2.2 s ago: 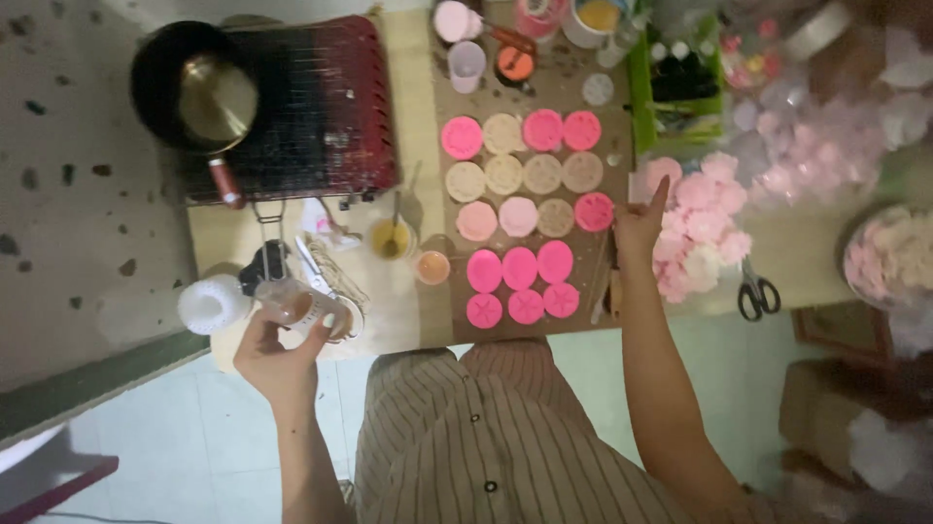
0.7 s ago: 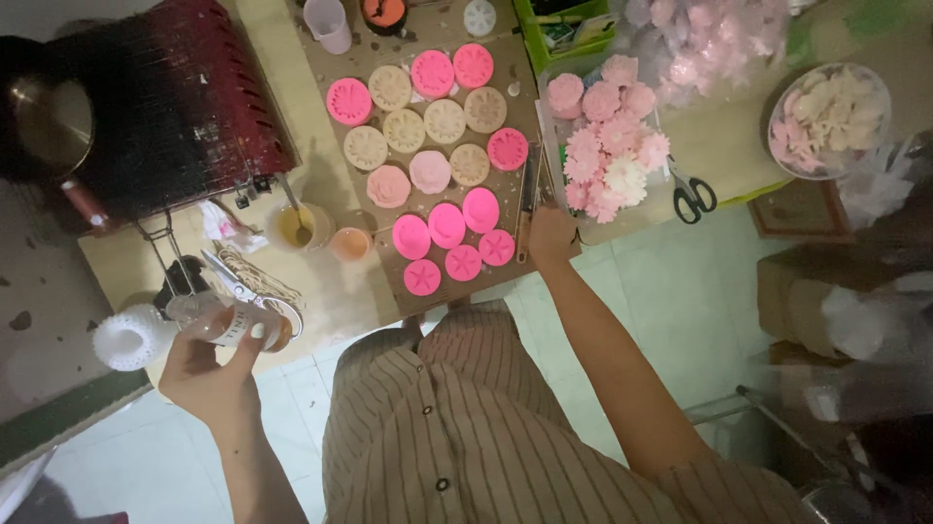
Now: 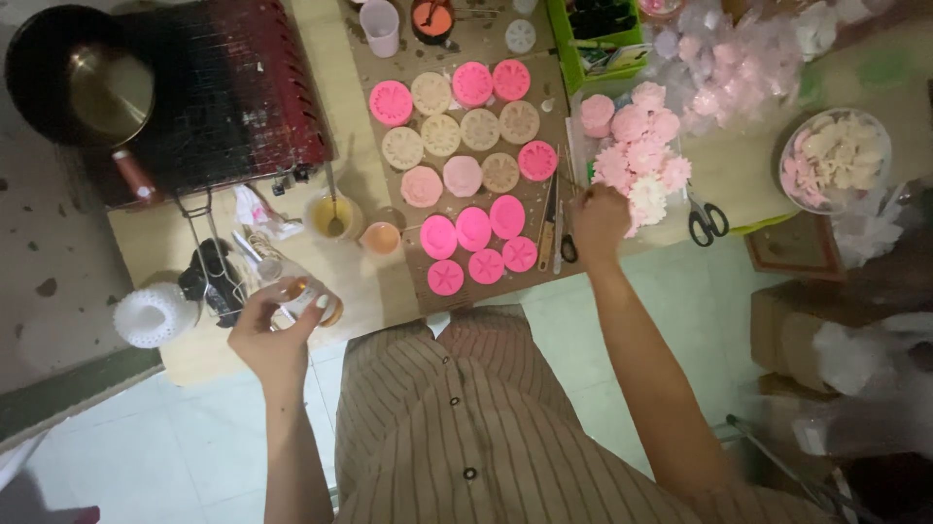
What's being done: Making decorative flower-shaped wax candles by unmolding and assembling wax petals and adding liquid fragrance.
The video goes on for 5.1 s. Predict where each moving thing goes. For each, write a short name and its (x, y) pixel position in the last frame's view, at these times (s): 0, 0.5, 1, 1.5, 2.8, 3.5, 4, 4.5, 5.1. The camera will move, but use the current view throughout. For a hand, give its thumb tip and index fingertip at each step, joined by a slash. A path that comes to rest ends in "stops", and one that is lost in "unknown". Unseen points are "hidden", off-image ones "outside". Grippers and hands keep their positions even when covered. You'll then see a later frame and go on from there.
small glass fragrance bottle with white label: (302, 295) (356, 280) stops
thin metal stirrer with tiny scoop: (573, 186) (498, 225) (430, 238) (421, 235) (421, 231) (422, 233) stops
left hand: (315, 302)/(291, 289) (364, 298)/(343, 274) (367, 292)/(350, 272) stops
right hand: (581, 194)/(589, 196) (544, 218)/(535, 210) (465, 227)/(453, 229) (457, 218)/(445, 226) (454, 215)/(441, 220) (455, 214)/(443, 220) (455, 215)/(444, 221) (460, 221)/(451, 223) (467, 222)/(457, 230)

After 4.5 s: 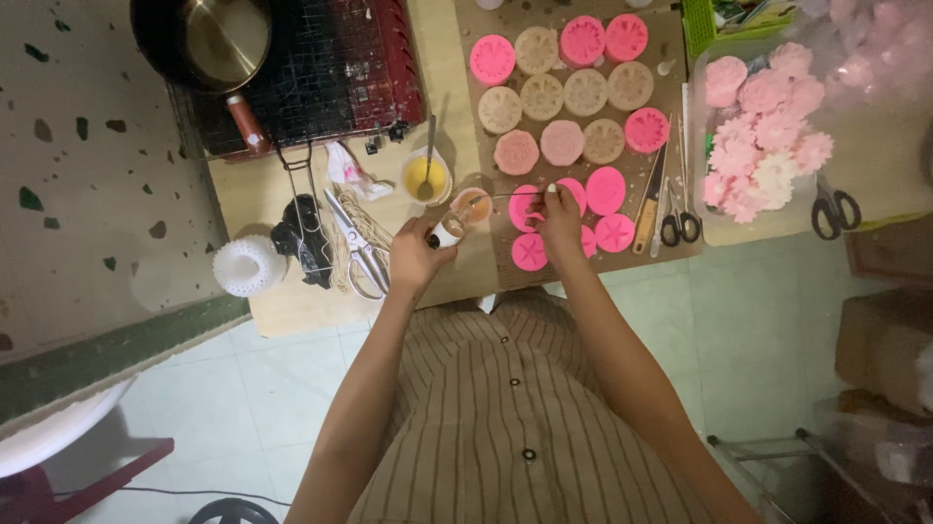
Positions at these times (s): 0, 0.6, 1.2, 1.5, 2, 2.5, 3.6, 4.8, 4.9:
thin metal stirrer with tiny scoop: (515, 195) (518, 200) (517, 194) (517, 194) (518, 193) (513, 195) (513, 193) (487, 207) (483, 205)
left hand: (453, 250)/(437, 225) (454, 249)/(438, 227) (458, 249)/(447, 209) (459, 248)/(448, 214) (458, 250)/(445, 219) (452, 247)/(439, 219) (451, 247)/(440, 223) (459, 250)/(460, 221) (458, 251)/(460, 220)
right hand: (551, 186)/(540, 188) (559, 188)/(547, 195) (554, 174)/(543, 192) (552, 173)/(541, 188) (552, 174)/(539, 187) (554, 178)/(540, 186) (544, 180)/(538, 188) (477, 216)/(479, 207) (476, 213)/(464, 201)

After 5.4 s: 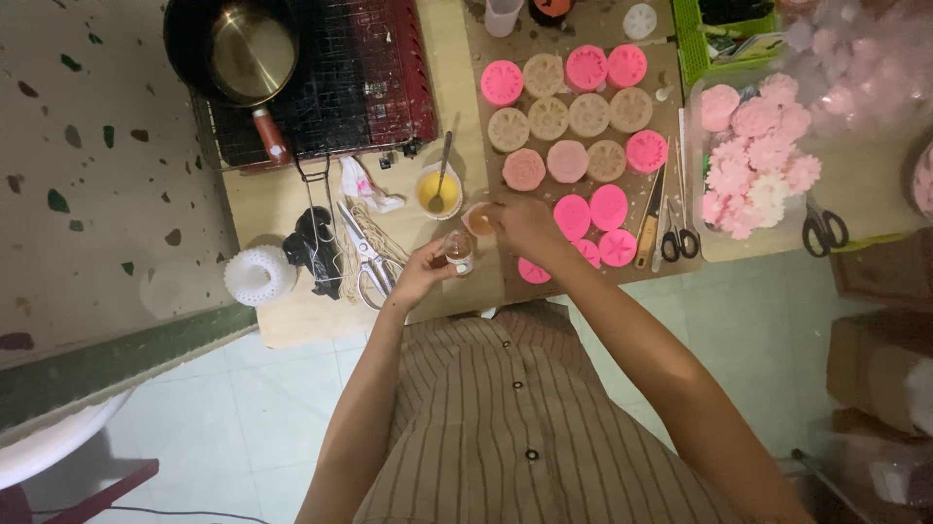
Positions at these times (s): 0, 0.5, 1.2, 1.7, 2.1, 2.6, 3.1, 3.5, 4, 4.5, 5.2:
small glass fragrance bottle with white label: (459, 253) (459, 253) (453, 257) (445, 255) stops
left hand: (462, 268)/(462, 236) (462, 267)/(463, 239) (458, 272)/(458, 242) (450, 269)/(449, 239) stops

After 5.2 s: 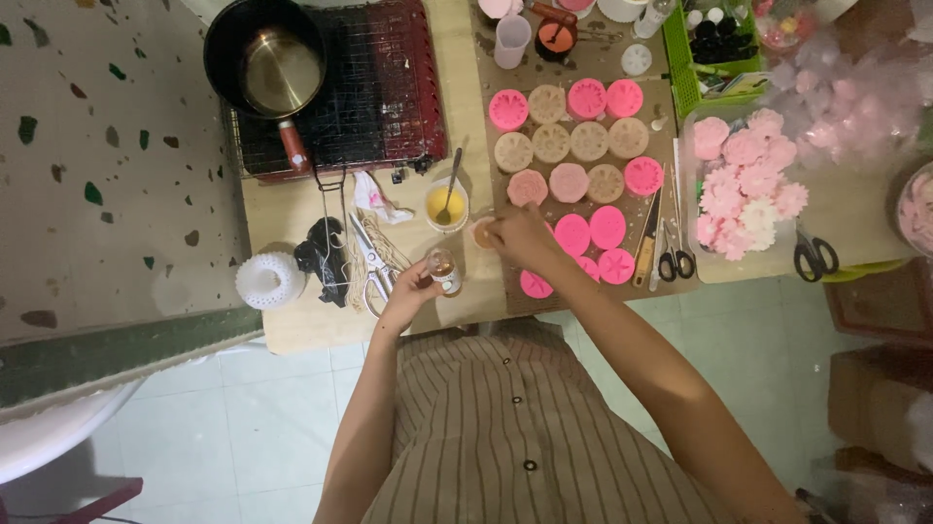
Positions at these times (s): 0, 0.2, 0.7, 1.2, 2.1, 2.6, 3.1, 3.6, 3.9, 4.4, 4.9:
small glass fragrance bottle with white label: (445, 272) (444, 272) (444, 271) (442, 269) (433, 267) (435, 267) (464, 260) (474, 256) stops
thin metal stirrer with tiny scoop: (494, 229) (494, 230) (495, 225) (494, 229) (496, 231) (523, 231) (541, 231) (530, 228) stops
left hand: (447, 287)/(449, 261) (448, 285)/(445, 254) (447, 284)/(446, 254) (444, 283)/(442, 254) (437, 283)/(437, 258) (442, 281)/(439, 251) (466, 277)/(466, 254) stops
right hand: (489, 239)/(491, 237) (487, 240)/(480, 231) (492, 233)/(489, 225) (489, 242)/(484, 233) (489, 242)/(485, 235) (527, 233)/(523, 221) (573, 232)/(562, 230) (560, 213)/(547, 223) stops

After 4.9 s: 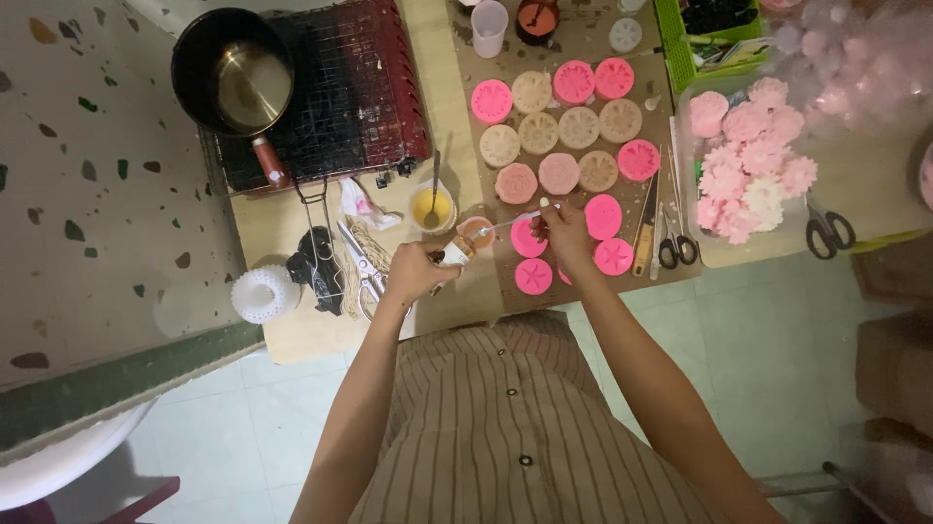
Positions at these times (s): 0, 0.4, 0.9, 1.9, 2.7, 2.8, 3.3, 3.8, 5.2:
small glass fragrance bottle with white label: (456, 250) (456, 250) (451, 253) (402, 248) (381, 231) (384, 229) (386, 225) (396, 226) (402, 222)
thin metal stirrer with tiny scoop: (518, 220) (516, 219) (515, 217) (495, 230) (501, 230) stops
long metal spoon: (434, 189) (434, 189) (434, 189) (434, 189) (427, 197) (439, 198) (495, 193) (495, 187) (477, 192)
left hand: (457, 270)/(442, 259) (456, 270)/(441, 258) (453, 269)/(448, 251) (408, 260)/(395, 235) (391, 254)/(379, 233) (395, 251)/(379, 229) (394, 246)/(375, 219) (401, 242)/(389, 225) (401, 242)/(389, 223)
right hand: (544, 201)/(532, 212) (544, 200)/(531, 212) (544, 200)/(535, 210) (492, 235)/(491, 221) (434, 205)/(429, 195) (450, 215)/(442, 201) (546, 188)/(531, 188) (539, 174)/(527, 179) (522, 171)/(508, 178)

